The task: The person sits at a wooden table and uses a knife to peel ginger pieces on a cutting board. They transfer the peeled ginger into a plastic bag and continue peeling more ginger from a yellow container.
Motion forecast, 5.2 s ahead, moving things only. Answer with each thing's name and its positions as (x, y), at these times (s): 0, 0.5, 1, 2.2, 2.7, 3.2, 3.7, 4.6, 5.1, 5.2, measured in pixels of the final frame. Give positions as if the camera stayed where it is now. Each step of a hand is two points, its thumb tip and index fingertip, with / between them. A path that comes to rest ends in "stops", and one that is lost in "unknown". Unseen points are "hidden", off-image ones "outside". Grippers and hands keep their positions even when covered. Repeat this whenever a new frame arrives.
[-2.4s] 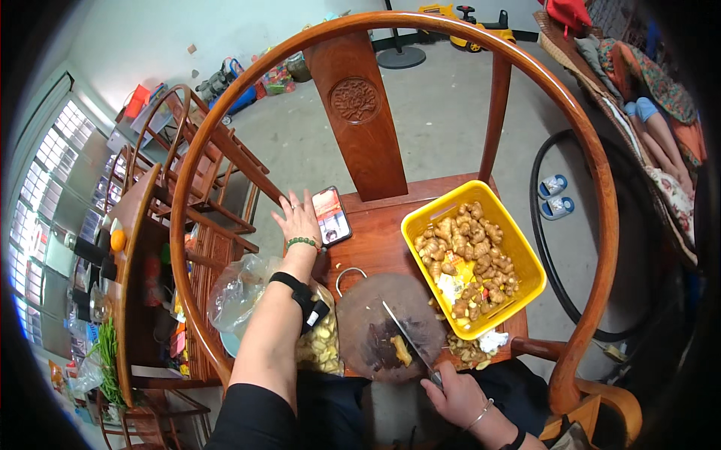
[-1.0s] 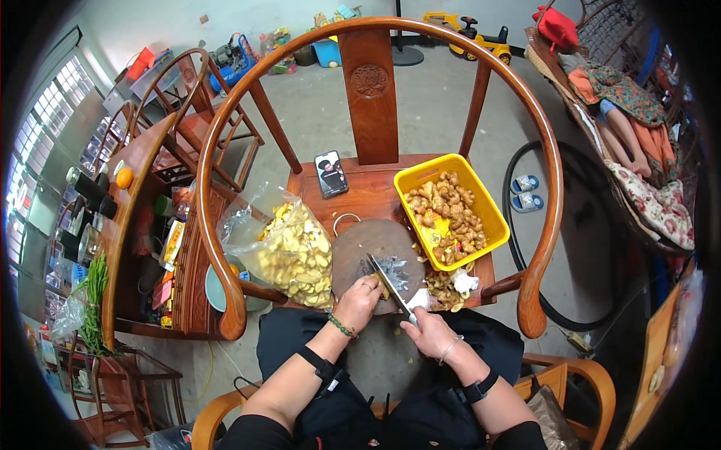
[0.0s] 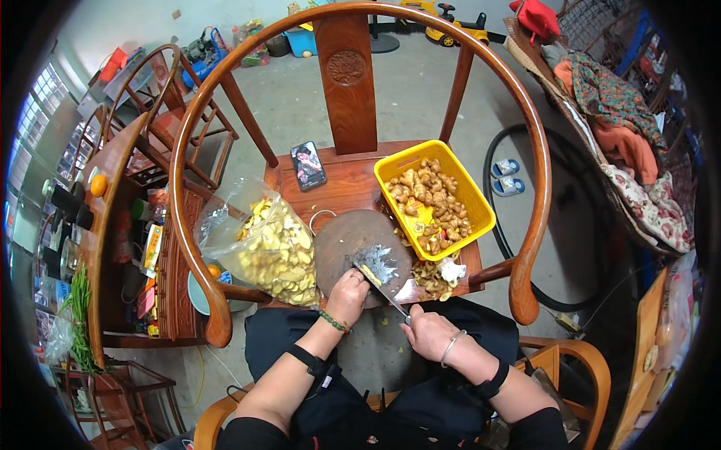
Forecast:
kitchen knife: (382, 291) (371, 284) (377, 283) (374, 281) (374, 285) (371, 269) (370, 288) (355, 270) (385, 240) (385, 244)
left hand: (364, 291)/(368, 286) (363, 292)/(371, 283) (364, 289)/(370, 283) (361, 290)/(366, 281) (359, 294)/(366, 285) (355, 289)/(362, 278) (357, 292)/(359, 283) (355, 293)/(361, 283) (367, 279)/(372, 270) (354, 266)/(355, 256)
right hand: (404, 326)/(417, 321) (391, 313)/(403, 309) (401, 315)/(414, 307) (396, 316)/(409, 306) (397, 321)/(409, 315) (386, 306)/(399, 302) (391, 323)/(404, 317) (375, 304)/(388, 299) (395, 282)/(411, 283) (396, 285)/(411, 285)

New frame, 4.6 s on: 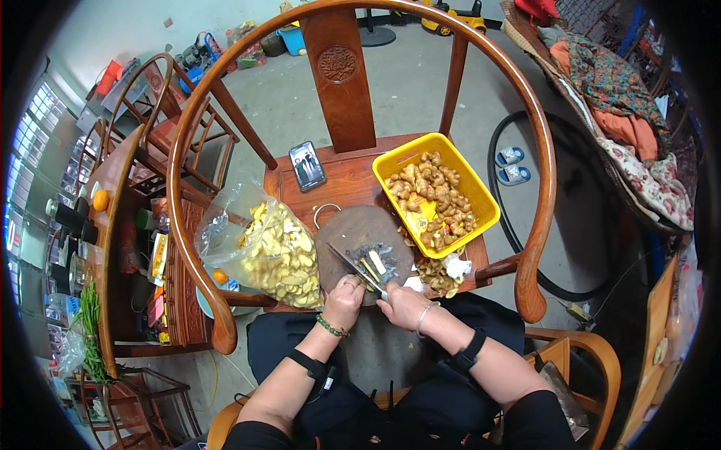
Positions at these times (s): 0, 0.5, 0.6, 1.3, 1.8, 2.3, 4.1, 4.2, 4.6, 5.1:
kitchen knife: (358, 270) (387, 240) (388, 243) (387, 245) (409, 238) (408, 230) (374, 275) (374, 275) (390, 254) (382, 256)
crumpled white tissue: (456, 267) (456, 267) (456, 267) (456, 267) (456, 267) (456, 267) (326, 243) (328, 243) (360, 246) (359, 263)
left hand: (360, 293)/(365, 283) (371, 279)/(376, 270) (357, 266)/(358, 256) (325, 244)/(323, 243) (404, 257)/(403, 251) (389, 293)/(394, 281) (327, 247)/(322, 234) (328, 248)/(323, 235) (358, 258)/(362, 254) (354, 274)/(358, 272)
right hand: (380, 305)/(393, 299) (399, 282)/(415, 282) (400, 284)/(415, 284) (400, 285)/(414, 282) (414, 278)/(424, 270) (420, 277)/(430, 267) (392, 310)/(401, 299) (393, 308)/(402, 298) (402, 292)/(413, 285) (399, 289)/(410, 282)

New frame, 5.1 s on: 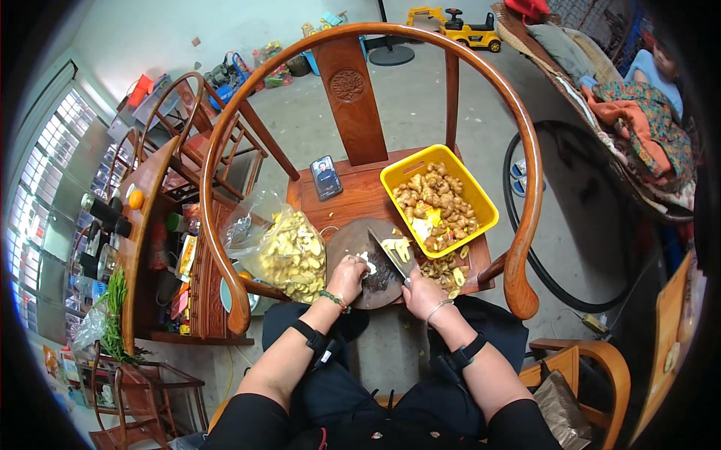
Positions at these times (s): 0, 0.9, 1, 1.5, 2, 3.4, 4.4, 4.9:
kitchen knife: (389, 256) (384, 257) (384, 258) (384, 255) (385, 257) (420, 212) (411, 220) (407, 223)
crumpled white tissue: (367, 263) (354, 263) (362, 277) (376, 288) (386, 292) hidden hidden hidden
left hand: (363, 273)/(368, 272) (348, 269)/(353, 267) (354, 283)/(359, 280) (372, 291)/(375, 291) (374, 298)/(382, 294) (409, 252)/(392, 224) (388, 247)/(380, 239) (384, 246)/(379, 240)
right hand: (403, 288)/(414, 282) (403, 288)/(411, 282) (403, 288)/(411, 282) (400, 287)/(410, 280) (400, 288)/(410, 281) (428, 266)/(440, 260) (423, 270)/(436, 265) (420, 272)/(433, 267)

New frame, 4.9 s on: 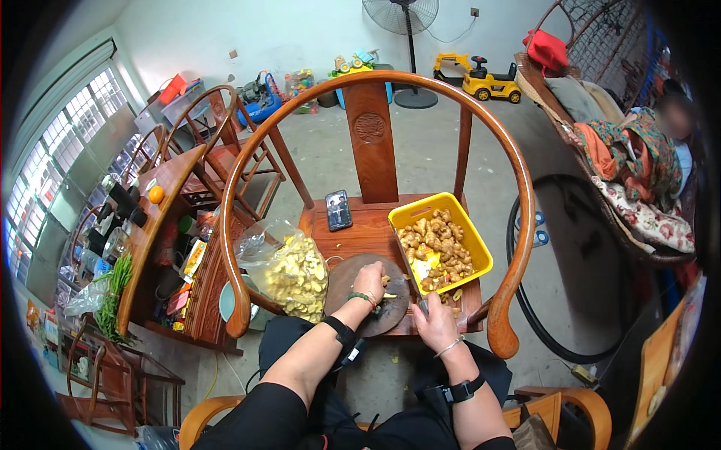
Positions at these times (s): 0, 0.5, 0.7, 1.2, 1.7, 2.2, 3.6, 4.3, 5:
kitchen knife: (407, 261) (404, 270) (403, 269) (406, 268) (408, 269) (413, 270) (430, 250) stops
crumpled white tissue: hidden hidden hidden hidden hidden hidden (349, 263) (372, 289) hidden
handful of ginger slices: (384, 279) (272, 212) hidden hidden hidden hidden hidden hidden hidden
small bunch of ginger slices: (389, 296) (389, 296) (389, 296) (386, 293) (368, 265) (274, 245) hidden hidden hidden
left hand: (383, 282)/(380, 275) (272, 215)/(267, 210) (275, 240)/(274, 233) (388, 295)/(378, 278) (362, 270)/(358, 265) (274, 246)/(269, 243) (343, 265)/(342, 265) (366, 290)/(366, 290) (429, 309)/(431, 307)
right hand: (413, 307)/(426, 305) (409, 310)/(423, 306) (409, 310)/(421, 305) (409, 309)/(422, 304) (411, 309)/(424, 304) (415, 308)/(429, 305) (432, 300)/(443, 293) stops

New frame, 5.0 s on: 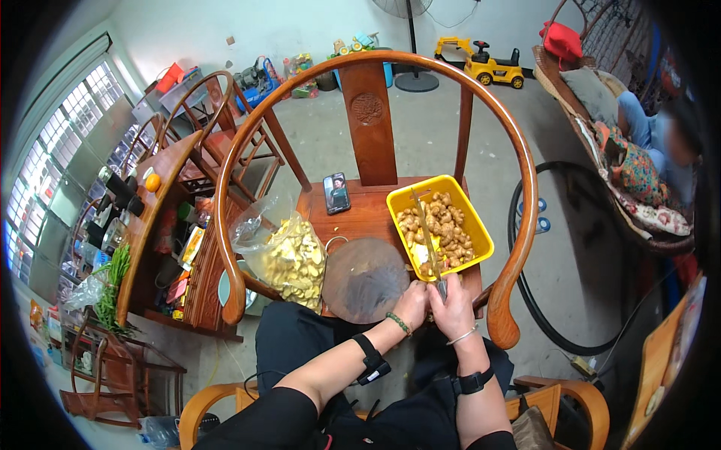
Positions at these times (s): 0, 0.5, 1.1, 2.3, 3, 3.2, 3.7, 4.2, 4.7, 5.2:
kitchen knife: (428, 238) (441, 234) (438, 231) (413, 237) (410, 248) (388, 265) (384, 279) (380, 285) (389, 279) (387, 280)
left hand: (428, 295)/(430, 292) (427, 295)/(421, 293) (416, 231)/(414, 229) (406, 239)/(403, 236) (371, 289)/(379, 281) (370, 296)/(376, 286) (367, 302)/(365, 286) (377, 298)/(367, 282) (379, 303)/(373, 270) (383, 298)/(377, 286)
right hand: (430, 287)/(442, 281) (438, 285)/(450, 279) (435, 282)/(446, 273) (415, 285)/(429, 283) (412, 296)/(426, 293) (395, 307)/(409, 305) (392, 315)/(407, 315) (390, 321)/(405, 321) (396, 314)/(412, 314) (395, 316)/(411, 316)

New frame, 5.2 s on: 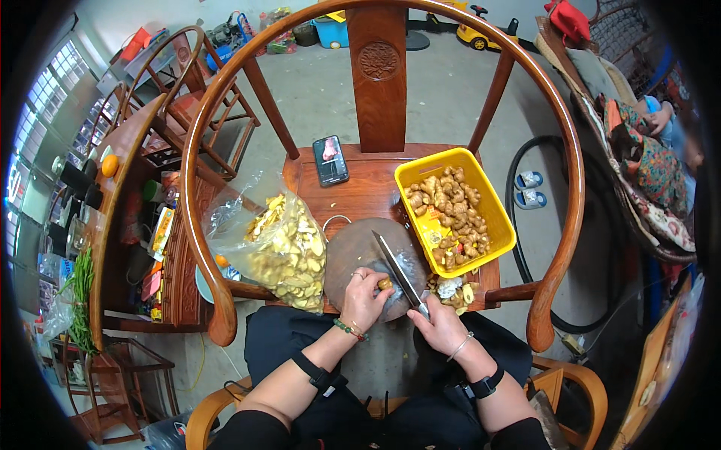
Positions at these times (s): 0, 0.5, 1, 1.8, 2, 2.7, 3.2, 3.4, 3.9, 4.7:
kitchen knife: (398, 271) (396, 272) (395, 272) (393, 274) (394, 282) (393, 299) (383, 278) (389, 288) (392, 296) (391, 294)
left hand: (392, 291)/(386, 277) (381, 288)/(377, 272) (371, 287)/(375, 272) (381, 288)/(384, 279) (378, 289)/(379, 281) (371, 289)/(381, 279) (371, 289)/(375, 286) stops
right hand: (410, 314)/(426, 312) (409, 314)/(424, 311) (408, 314)/(424, 311) (406, 315)/(424, 312) (409, 321)/(424, 315) (414, 339)/(429, 334) (404, 315)/(416, 309) (411, 323)/(425, 316) (418, 336)/(432, 329) (417, 331)/(431, 324)

